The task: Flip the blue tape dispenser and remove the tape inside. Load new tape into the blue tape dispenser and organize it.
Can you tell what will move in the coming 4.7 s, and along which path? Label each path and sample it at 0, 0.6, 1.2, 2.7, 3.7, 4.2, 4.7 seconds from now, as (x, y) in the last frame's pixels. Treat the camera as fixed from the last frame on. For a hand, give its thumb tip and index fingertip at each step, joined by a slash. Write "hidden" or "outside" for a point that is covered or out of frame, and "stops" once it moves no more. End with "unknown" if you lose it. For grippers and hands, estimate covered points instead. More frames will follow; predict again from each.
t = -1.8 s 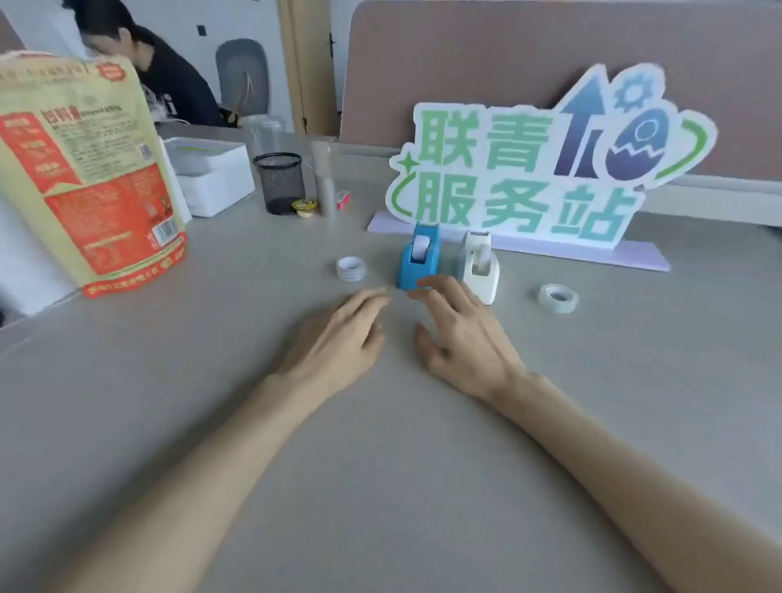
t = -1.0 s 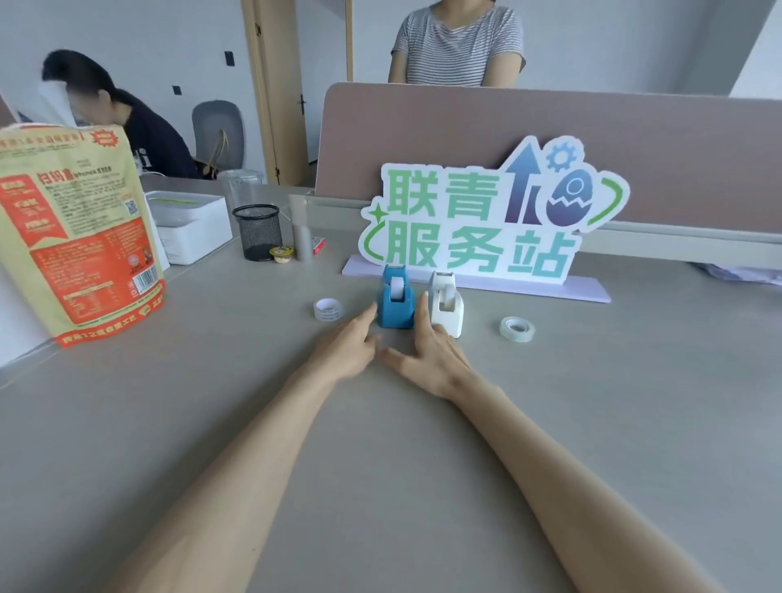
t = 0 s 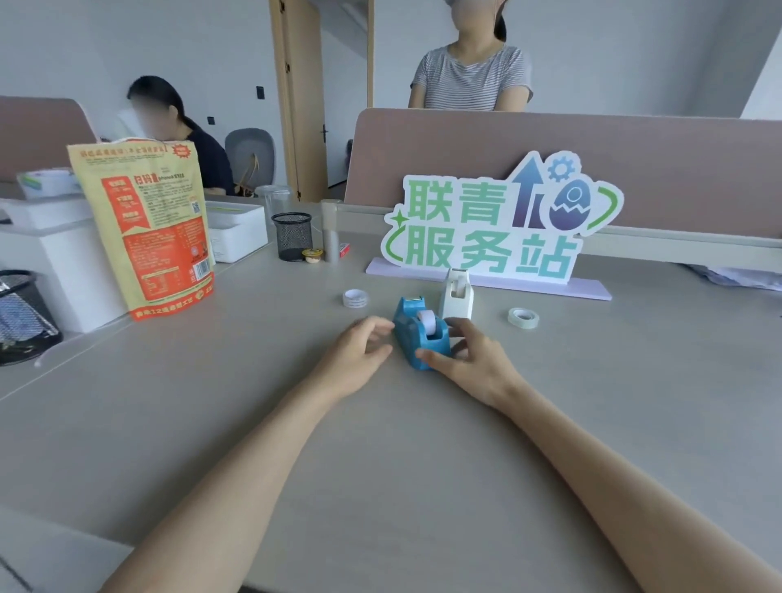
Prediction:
blue tape dispenser: (420, 335) (407, 325) (405, 334) (405, 314) (407, 320) stops
empty lavender tape core: (426, 322) (420, 311) (417, 321) (402, 343) (401, 350) (400, 353) (407, 359)
clear tape roll with printed core: (354, 298) (354, 298) (354, 298) (354, 298) (356, 312) (353, 347) (370, 358)
left hand: (386, 347)/(393, 331) (394, 332)/(391, 304) (387, 325)/(393, 307) (388, 317)/(388, 301) (353, 319)/(348, 312) (353, 352)/(348, 345) (378, 364)/(385, 342)
right hand: (419, 353)/(439, 325) (426, 341)/(422, 306) (416, 327)/(405, 319) (403, 347)/(392, 327) (417, 333)/(406, 323) (416, 363)/(408, 352) (406, 372)/(414, 358)

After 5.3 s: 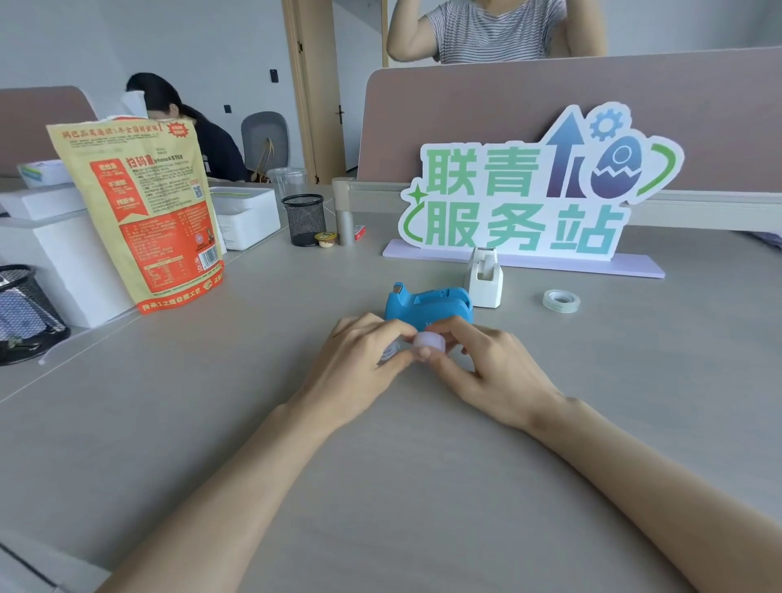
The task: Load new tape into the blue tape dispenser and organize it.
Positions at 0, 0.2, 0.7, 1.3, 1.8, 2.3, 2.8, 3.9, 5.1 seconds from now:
empty lavender tape core: (429, 344) (427, 343) (412, 350) (421, 348) stops
clear tape roll with printed core: (392, 350) (388, 349) (388, 349) (379, 343) (383, 307) (389, 324) (411, 324) (425, 324) (448, 276)
small white tape spindle: (425, 347) (426, 348) (426, 350) (440, 336) (438, 328) (424, 354) (426, 329) (429, 328) hidden
left hand: (424, 347)/(415, 339) (418, 344)/(411, 341) (396, 342)/(404, 343) (385, 357)/(377, 336) (372, 301)/(381, 312) (378, 308)/(390, 317) (401, 317)/(412, 328) (414, 320)/(423, 322) (420, 268)/(428, 287)
right hand: (425, 348)/(427, 337) (425, 350)/(424, 334) (424, 370)/(419, 340) (447, 354)/(460, 341) (435, 342)/(440, 317) (427, 367)/(420, 344) (430, 340)/(424, 315) (432, 337)/(447, 324) (443, 286)/(456, 266)

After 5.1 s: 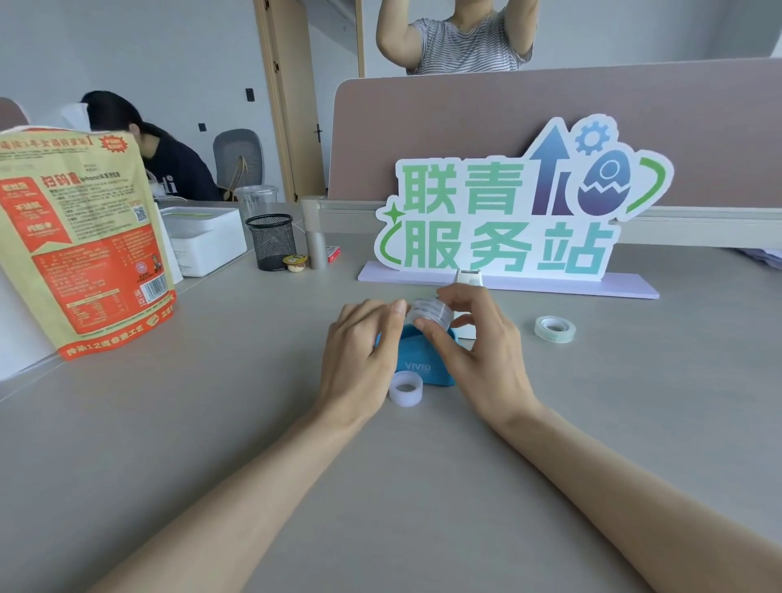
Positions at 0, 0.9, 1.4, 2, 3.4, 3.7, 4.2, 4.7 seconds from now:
clear tape roll with printed core: (429, 313) (425, 320) (430, 321) (425, 318) (425, 318) (423, 320) (420, 328) (421, 331)
left hand: (395, 303)/(407, 322) (392, 309)/(396, 313) (419, 317)/(413, 324) (399, 315)/(396, 325) (394, 300)/(405, 313) (398, 310)/(402, 316) (395, 321)/(398, 328) (397, 324)/(400, 331)
right hand: (424, 321)/(438, 298) (421, 329)/(428, 292) (426, 331)/(430, 298) (431, 319)/(431, 289) (433, 320)/(427, 310) (430, 321)/(423, 311) (441, 321)/(421, 311) (453, 327)/(429, 321)

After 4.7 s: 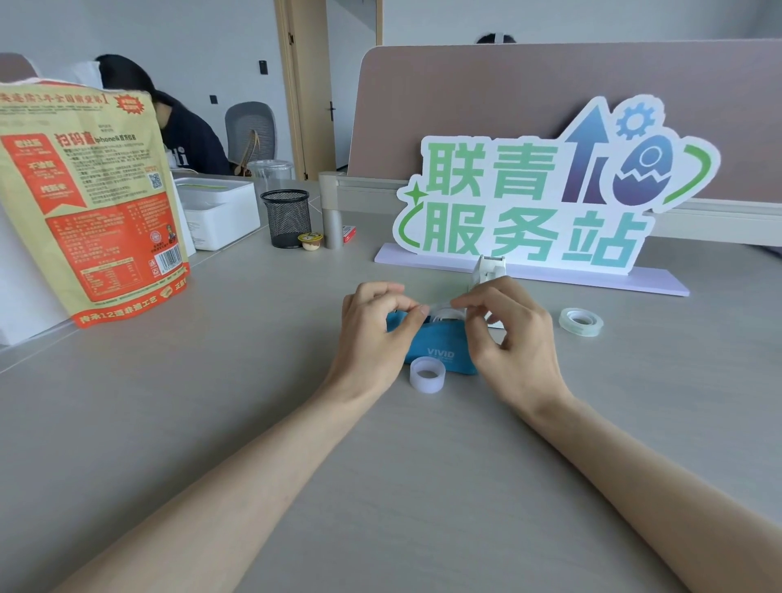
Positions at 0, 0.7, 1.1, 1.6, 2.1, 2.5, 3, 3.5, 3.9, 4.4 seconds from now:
blue tape dispenser: (439, 345) (439, 345) (439, 345) (439, 345) (439, 345) (439, 345) (420, 334) (422, 332) (411, 329) (414, 295)
clear tape roll with printed core: (447, 315) (446, 312) (446, 312) (446, 312) (446, 312) (446, 312) (443, 310) (434, 311) (413, 311) (414, 278)
left hand: (421, 307)/(424, 315) (401, 297)/(408, 306) (348, 287)/(356, 296) (348, 296)/(352, 307) (368, 323)/(369, 331) (370, 334)/(375, 331) (370, 328)/(371, 317) (381, 331)/(387, 331) (407, 342)/(400, 316) (410, 313)/(391, 310)
right hand: (481, 314)/(456, 306) (475, 311)/(453, 289) (470, 313)/(450, 297) (469, 314)/(449, 295) (469, 314)/(450, 294) (463, 314)/(452, 291) (438, 329)/(442, 295) (461, 331)/(448, 291) (430, 336)/(441, 289) (428, 301)/(438, 317)

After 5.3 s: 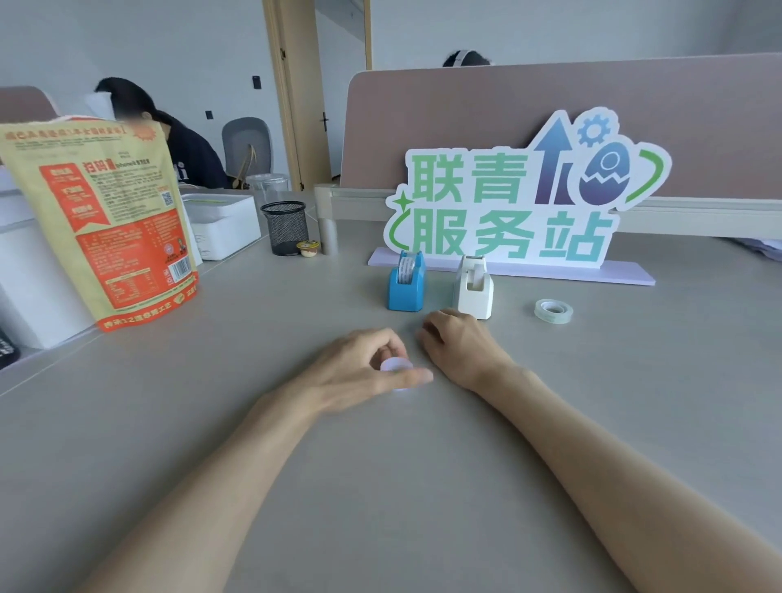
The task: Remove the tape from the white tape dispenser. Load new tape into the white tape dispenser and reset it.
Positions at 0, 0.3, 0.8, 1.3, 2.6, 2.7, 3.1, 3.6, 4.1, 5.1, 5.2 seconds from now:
white tape dispenser: (474, 289) (474, 289) (469, 271) (468, 305) (473, 361) (478, 363) (482, 343) (501, 342) stops
empty lavender tape core: (396, 369) (362, 328) (362, 289) (353, 297) stops
translucent white tape core: (477, 279) (477, 279) hidden hidden (494, 350) (502, 341) (513, 315) (487, 345) (486, 355) (473, 367) (475, 371)
left hand: (429, 375)/(401, 371) (377, 335)/(358, 340) (372, 296)/(350, 274) (362, 331)/(350, 300) (470, 379)/(446, 330) (469, 378)/(445, 329) (467, 352)/(439, 306) (481, 366)/(477, 335) (490, 366)/(472, 353) (476, 357)/(478, 355) (475, 358)/(479, 358)
right hand: (422, 326)/(437, 340) (421, 330)/(432, 338) (449, 299)/(467, 262) (462, 323)/(503, 280) (484, 348)/(475, 342) (494, 336)/(484, 328) (505, 321)/(509, 297) (489, 353)/(480, 334) (483, 357)/(480, 352) (507, 324)/(504, 362) (508, 330)/(506, 368)

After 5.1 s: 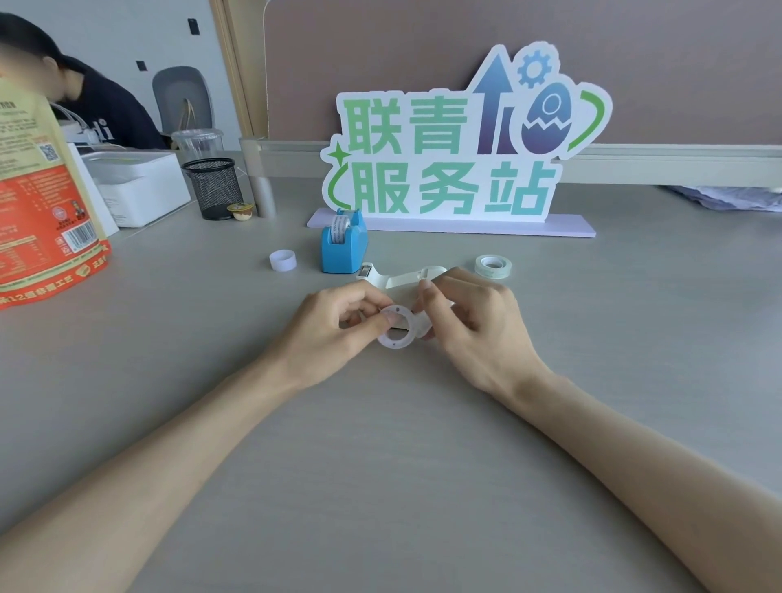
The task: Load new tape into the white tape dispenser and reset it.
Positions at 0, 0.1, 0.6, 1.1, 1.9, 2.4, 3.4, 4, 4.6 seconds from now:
translucent white tape core: (395, 326) (397, 331) (399, 333) (397, 330) (399, 334) (395, 332) (380, 351) stops
small white tape spindle: (422, 324) (419, 331) (418, 342) (418, 342) (418, 342) (418, 342) (411, 336) (429, 303) (420, 298)
pale green tape roll: (492, 265) (492, 265) (492, 265) (482, 266) (485, 297) (494, 319) (465, 286) (439, 294) (435, 297)
left hand: (400, 317)/(401, 314) (397, 317)/(402, 317) (400, 320)/(400, 318) (400, 318)/(401, 314) (400, 321)/(400, 322) (398, 314)/(399, 319) (416, 342)/(407, 323) (420, 312)/(425, 288) (412, 307)/(413, 288)
right hand: (428, 279)/(430, 320) (427, 285)/(431, 326) (430, 279)/(432, 329) (480, 295)/(478, 256) (472, 297)/(486, 296) (485, 323)/(495, 313) (466, 303)/(464, 289) (463, 297)/(441, 283) (448, 326)/(431, 293)

